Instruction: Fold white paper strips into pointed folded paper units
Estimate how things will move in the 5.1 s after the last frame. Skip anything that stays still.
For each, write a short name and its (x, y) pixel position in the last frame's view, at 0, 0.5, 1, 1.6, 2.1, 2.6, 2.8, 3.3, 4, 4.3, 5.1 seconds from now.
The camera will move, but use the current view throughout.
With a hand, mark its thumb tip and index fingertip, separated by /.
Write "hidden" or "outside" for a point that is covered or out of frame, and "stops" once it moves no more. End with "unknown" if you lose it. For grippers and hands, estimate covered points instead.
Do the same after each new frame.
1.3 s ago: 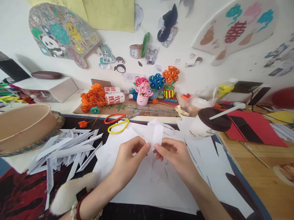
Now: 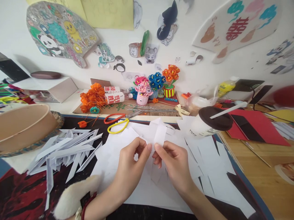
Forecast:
left hand: (151, 145)/(147, 157) (151, 146)/(148, 156) (151, 145)/(148, 157) (152, 145)/(147, 158) (151, 145)/(147, 157) (151, 145)/(147, 157) (151, 145)/(148, 157) (152, 145)/(149, 158) (153, 145)/(151, 158) (153, 147)/(147, 159) (156, 147)/(153, 159)
right hand: (155, 145)/(155, 158) (156, 144)/(155, 157) (156, 144)/(156, 156) (156, 144)/(157, 157) (155, 143)/(154, 154) (154, 144)/(154, 155) (154, 144)/(155, 155) (155, 143)/(154, 154) (154, 143)/(154, 152) (153, 144)/(155, 151) (156, 143)/(157, 154)

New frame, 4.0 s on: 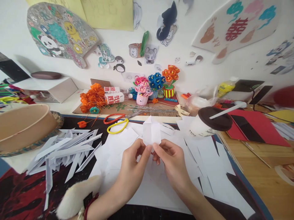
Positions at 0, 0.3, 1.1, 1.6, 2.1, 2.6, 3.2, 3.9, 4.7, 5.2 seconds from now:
white folded paper strip with pointed ends: (152, 133) (153, 134) (155, 133) (157, 132) (159, 132) (157, 132) (149, 146) (153, 154) stops
left hand: (152, 146)/(150, 159) (152, 147)/(147, 159) (155, 147)/(152, 159) (154, 147)/(154, 159) (155, 148)/(156, 155) (152, 145)/(151, 150) (139, 152)/(134, 157) (143, 151)/(144, 153) (144, 147)/(147, 149) (143, 146)/(149, 147)
right hand: (153, 143)/(153, 152) (153, 144)/(154, 152) (155, 144)/(157, 154) (156, 142)/(159, 153) (157, 141)/(160, 152) (156, 140)/(154, 155) (161, 142)/(159, 135) (159, 154)/(161, 156) (158, 150)/(158, 152) (159, 148)/(157, 150)

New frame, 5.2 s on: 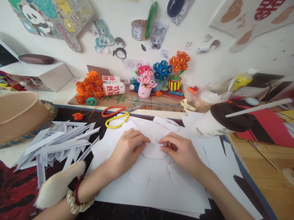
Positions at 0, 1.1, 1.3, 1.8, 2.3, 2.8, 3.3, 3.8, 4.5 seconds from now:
left hand: (145, 144)/(151, 145) (148, 149)/(153, 148) (148, 149)/(152, 148) (147, 149)/(150, 150) (148, 151)/(149, 151) (143, 146)/(151, 146) (130, 141)/(150, 146) (129, 142)/(150, 146) (145, 149)/(150, 145)
right hand: (161, 147)/(159, 148) (164, 147)/(160, 152) (161, 147)/(163, 155) (160, 148)/(165, 158) (162, 149)/(164, 160) (163, 148)/(162, 158) stops

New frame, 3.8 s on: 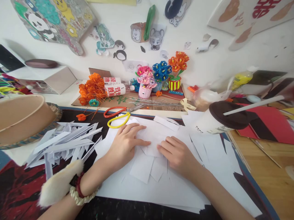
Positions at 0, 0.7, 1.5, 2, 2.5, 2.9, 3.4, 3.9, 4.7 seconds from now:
white folded paper strip with pointed ends: (152, 149) (154, 150) (157, 151) (156, 150) (156, 147) (153, 150) (158, 158) (159, 152) (160, 148)
left hand: (131, 141)/(151, 144) (145, 147)/(151, 144) (145, 152)/(154, 144) (142, 152)/(151, 143) (144, 145)/(150, 143) (150, 151)/(151, 149) (155, 157)/(157, 163) (153, 149)/(154, 155) (156, 151)/(149, 160)
right hand: (165, 146)/(162, 155) (161, 147)/(163, 155) (173, 148)/(159, 148) (167, 148)/(160, 146) (166, 145)/(163, 142) (164, 147)/(165, 151) (158, 156)/(161, 163) (161, 153)/(164, 156) (167, 152)/(165, 152)

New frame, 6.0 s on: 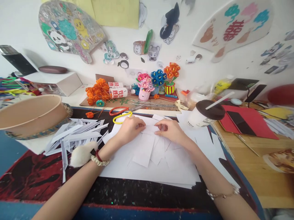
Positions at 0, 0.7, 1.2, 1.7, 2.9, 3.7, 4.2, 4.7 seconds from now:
left hand: (144, 127)/(145, 129) (145, 125)/(148, 128) (145, 126)/(149, 128) (146, 127)/(147, 130) (145, 133)/(148, 130) (143, 131)/(147, 129) (142, 127)/(145, 128) (144, 128)/(144, 127)
right hand: (155, 132)/(155, 128) (158, 127)/(156, 128) (160, 126)/(154, 129) (157, 128)/(154, 133) (157, 129)/(153, 130) (156, 128)/(154, 132) (160, 128)/(152, 128) (159, 128)/(152, 129)

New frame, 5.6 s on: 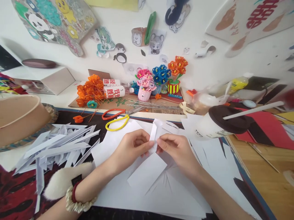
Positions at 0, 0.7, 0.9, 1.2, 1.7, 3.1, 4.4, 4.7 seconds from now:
white folded paper strip with pointed ends: (155, 136) (154, 135) (152, 143) (151, 146) stops
left hand: (156, 142)/(152, 146) (143, 138)/(146, 139) (144, 138)/(145, 141) (145, 142)/(146, 143) (145, 141)/(146, 144) (144, 143)/(146, 144) (142, 146)/(142, 151) (139, 144)/(145, 145)
right hand: (157, 139)/(157, 147) (162, 139)/(161, 130) (161, 143)/(159, 143) (159, 144)/(158, 144) (158, 146)/(158, 145) (163, 143)/(158, 149) (171, 148)/(159, 151) (171, 147)/(158, 150)

